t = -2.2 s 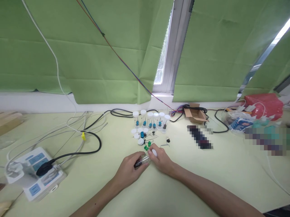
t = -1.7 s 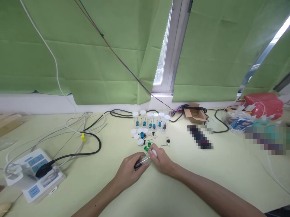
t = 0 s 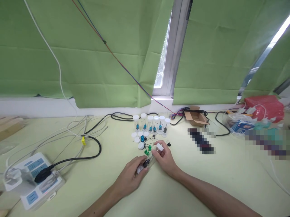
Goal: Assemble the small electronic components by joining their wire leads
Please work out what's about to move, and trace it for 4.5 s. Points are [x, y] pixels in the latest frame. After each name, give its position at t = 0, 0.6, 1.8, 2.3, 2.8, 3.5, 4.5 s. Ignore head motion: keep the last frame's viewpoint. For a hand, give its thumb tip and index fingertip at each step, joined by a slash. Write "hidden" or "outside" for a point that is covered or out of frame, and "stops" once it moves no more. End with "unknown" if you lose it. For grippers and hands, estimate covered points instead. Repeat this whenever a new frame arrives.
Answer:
clear white-capped vial with a black component: [150, 159] [152, 165] [176, 130] [172, 127] stops
left hand: [146, 168]/[149, 159] [147, 170]/[151, 165] [142, 163]/[144, 156] [142, 163]/[144, 158] [142, 164]/[145, 161] [142, 165]/[145, 163] [142, 166]/[146, 168]
right hand: [152, 150]/[154, 146] [146, 173]/[144, 159] [171, 131]/[173, 131] [169, 135]/[171, 131] [173, 134]/[175, 131] [180, 129]/[175, 130] [158, 116]/[159, 114]

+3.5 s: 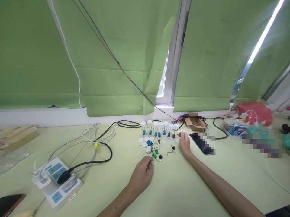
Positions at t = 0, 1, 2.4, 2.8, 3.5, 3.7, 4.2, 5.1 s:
left hand: [153, 164]/[155, 163] [153, 165]/[156, 167] [152, 160]/[150, 163] [147, 155]/[144, 152] [149, 160]/[149, 161] [152, 162]/[152, 167] [155, 163]/[158, 158] [156, 161]/[160, 158]
right hand: [183, 132]/[179, 134] [163, 121]/[163, 120] [147, 150]/[148, 151] [158, 149]/[154, 143] [165, 150]/[158, 146] [165, 149]/[158, 147] [163, 150]/[157, 145] [159, 150]/[155, 148]

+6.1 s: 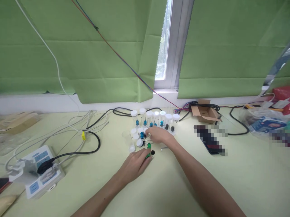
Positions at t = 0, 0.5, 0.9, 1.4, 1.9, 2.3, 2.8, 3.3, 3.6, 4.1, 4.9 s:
small green component: [149, 155] [149, 163] [150, 162] [149, 162] [144, 155] [141, 151] stops
left hand: [150, 158]/[152, 153] [151, 165]/[152, 163] [150, 165]/[152, 163] [150, 164]/[151, 162] [146, 157]/[147, 155] [143, 153]/[144, 150] [144, 153]/[145, 151] [144, 154]/[146, 152] [145, 155]/[147, 154] [145, 154]/[148, 152] [144, 154]/[144, 152]
right hand: [153, 138]/[147, 137] [152, 136]/[147, 135] [153, 137]/[149, 139] [154, 138]/[152, 140] [156, 138]/[154, 140] [157, 143]/[156, 146] [157, 144]/[157, 146] [157, 145]/[156, 146] [154, 146]/[154, 150] [152, 145]/[152, 147] [150, 138]/[146, 139]

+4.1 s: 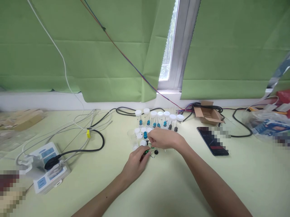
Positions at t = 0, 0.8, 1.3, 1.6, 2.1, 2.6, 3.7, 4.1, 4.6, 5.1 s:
right hand: [156, 144]/[157, 146] [153, 138]/[149, 138] [153, 140]/[149, 142] [153, 144]/[151, 146] [152, 145]/[149, 147] [151, 145]/[150, 148] [152, 146]/[150, 148] [151, 146]/[150, 148] [153, 148]/[152, 147] [151, 150]/[149, 148]

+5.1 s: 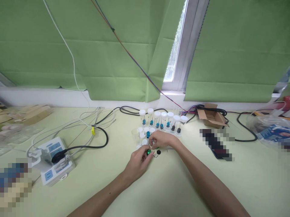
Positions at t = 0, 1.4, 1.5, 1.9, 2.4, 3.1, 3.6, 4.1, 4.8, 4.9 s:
left hand: [152, 154]/[151, 152] [153, 153]/[152, 154] [156, 156]/[154, 156] [158, 155]/[155, 156] [156, 153]/[155, 151] [157, 154]/[153, 151] [157, 153]/[156, 150] [156, 152]/[154, 149] [154, 150]/[155, 150] [154, 150]/[155, 150]
right hand: [153, 149]/[152, 147] [156, 138]/[157, 140] [157, 139]/[159, 140] [162, 144]/[163, 146] [158, 149]/[159, 150] [158, 149]/[159, 151] [159, 148]/[160, 150] [169, 178]/[168, 173] [166, 174]/[164, 179] [165, 173]/[164, 177]

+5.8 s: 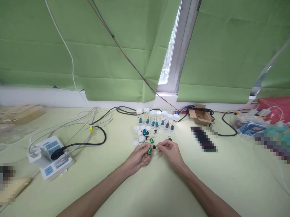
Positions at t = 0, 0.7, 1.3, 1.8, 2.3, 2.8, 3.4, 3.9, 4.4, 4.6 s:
right hand: [157, 145]/[159, 147] [156, 147]/[159, 144] [156, 146]/[155, 146] [155, 147]/[152, 147] [153, 148]/[150, 148] [153, 148]/[148, 148] [155, 147]/[149, 148] [163, 141]/[160, 141] [169, 142]/[165, 142] [168, 143]/[164, 144]

